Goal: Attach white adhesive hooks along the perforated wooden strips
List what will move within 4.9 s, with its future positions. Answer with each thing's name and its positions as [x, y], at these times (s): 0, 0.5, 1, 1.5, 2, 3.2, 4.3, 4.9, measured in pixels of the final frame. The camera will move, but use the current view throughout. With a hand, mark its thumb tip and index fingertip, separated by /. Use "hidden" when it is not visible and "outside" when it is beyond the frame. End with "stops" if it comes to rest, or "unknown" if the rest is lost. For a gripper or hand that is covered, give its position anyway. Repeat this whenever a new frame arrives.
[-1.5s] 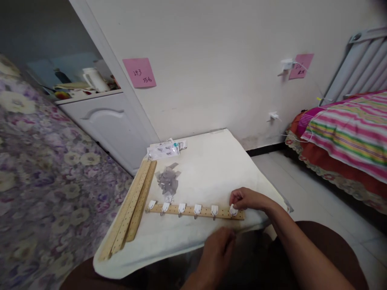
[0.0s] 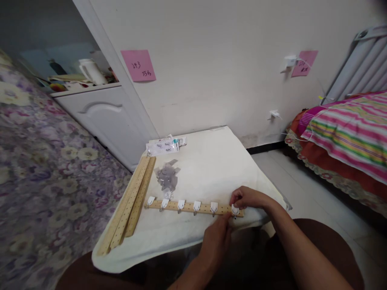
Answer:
perforated wooden strip with white hooks: [194, 208] [194, 208] [194, 208] [194, 208] [194, 208] [194, 208] [194, 208] [184, 210]
left hand: [229, 229]/[233, 214] [227, 228]/[235, 213] [229, 227]/[235, 213] [228, 227]/[235, 212] [229, 226]/[236, 213] [226, 229]/[234, 215] [193, 250]/[200, 242] [161, 229]/[164, 230]
right hand: [238, 208]/[232, 208] [238, 207]/[232, 208] [239, 207]/[232, 207] [238, 207]/[232, 207] [239, 212]/[232, 208] [237, 200]/[233, 198] [230, 191]/[231, 194] [187, 213]/[190, 205]

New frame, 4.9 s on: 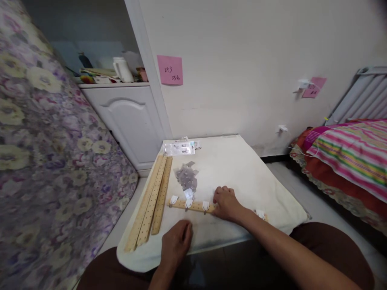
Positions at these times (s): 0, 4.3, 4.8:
perforated wooden strip with white hooks: [213, 209] [258, 168] [258, 168]
white adhesive hook: [261, 213] [275, 186] [275, 186]
right hand: [214, 212]/[215, 205] [236, 198]/[233, 195] [238, 201]/[234, 199]

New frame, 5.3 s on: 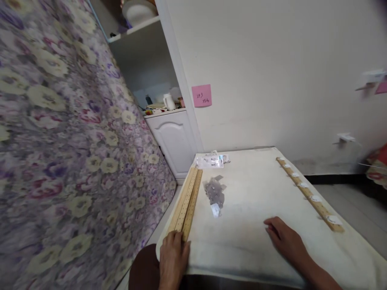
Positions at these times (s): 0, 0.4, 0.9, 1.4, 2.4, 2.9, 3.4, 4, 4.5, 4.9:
perforated wooden strip: [192, 203] [193, 202] [194, 206] [204, 213] [239, 228] [243, 228] [243, 228] [243, 227] [240, 229] [245, 230]
right hand: [269, 229]/[266, 225] [266, 227]/[263, 224] [190, 218]/[189, 220] [234, 255]/[226, 245] [285, 241]/[276, 231] [292, 239]/[284, 231] [293, 240]/[286, 227] [294, 235]/[289, 229] [243, 211]/[241, 209] [219, 209]/[215, 204]

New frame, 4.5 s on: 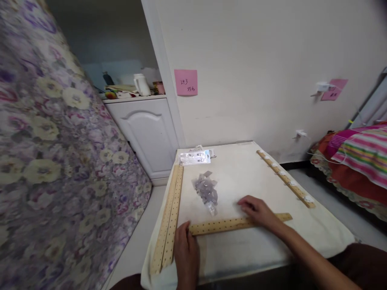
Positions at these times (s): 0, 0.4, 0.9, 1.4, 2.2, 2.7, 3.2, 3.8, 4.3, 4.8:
perforated wooden strip: [237, 224] [241, 224] [241, 224] [246, 225] stops
clear square adhesive hook: [212, 209] [210, 207] [216, 208] [212, 238] [200, 230] [195, 229] stops
left hand: [190, 233]/[190, 223] [188, 234]/[189, 224] [189, 235]/[188, 228] [206, 235]/[207, 231] [190, 250]/[190, 241] [193, 241]/[194, 234] stops
right hand: [243, 206]/[239, 205] [215, 208]/[210, 203] [221, 206]/[222, 208] [220, 235]/[218, 231] [202, 222]/[196, 222] [199, 221]/[194, 221] [200, 221]/[194, 220] [198, 221]/[194, 220] [197, 228]/[194, 220] [197, 225]/[194, 219]

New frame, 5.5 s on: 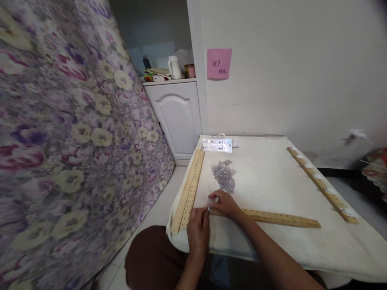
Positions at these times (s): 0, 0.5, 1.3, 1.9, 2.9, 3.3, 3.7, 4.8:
perforated wooden strip: [260, 216] [260, 216] [258, 216] [250, 210] [256, 211] stops
clear square adhesive hook: [210, 205] [210, 204] [210, 205] [203, 199] stops
clear square adhesive hook: hidden hidden hidden [229, 190] [231, 191] [234, 209] [231, 222] [228, 221]
left hand: [207, 212]/[209, 210] [206, 213]/[208, 210] [202, 214]/[201, 206] [202, 215]/[204, 212] [205, 215]/[207, 213] [229, 221]/[231, 221] [232, 222]/[232, 233] [223, 217]/[221, 228]
right hand: [212, 206]/[210, 198] [213, 202]/[210, 197] [265, 220]/[259, 211] [255, 215]/[249, 207] [237, 195]/[237, 197] [245, 212]/[242, 215] [240, 226]/[239, 233] [230, 214]/[228, 211]

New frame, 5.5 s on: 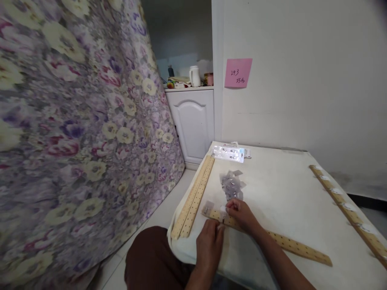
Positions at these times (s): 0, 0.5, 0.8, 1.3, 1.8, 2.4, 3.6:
left hand: [221, 228]/[221, 230] [219, 225]/[220, 228] [217, 230]/[221, 225] [216, 235]/[221, 221] stops

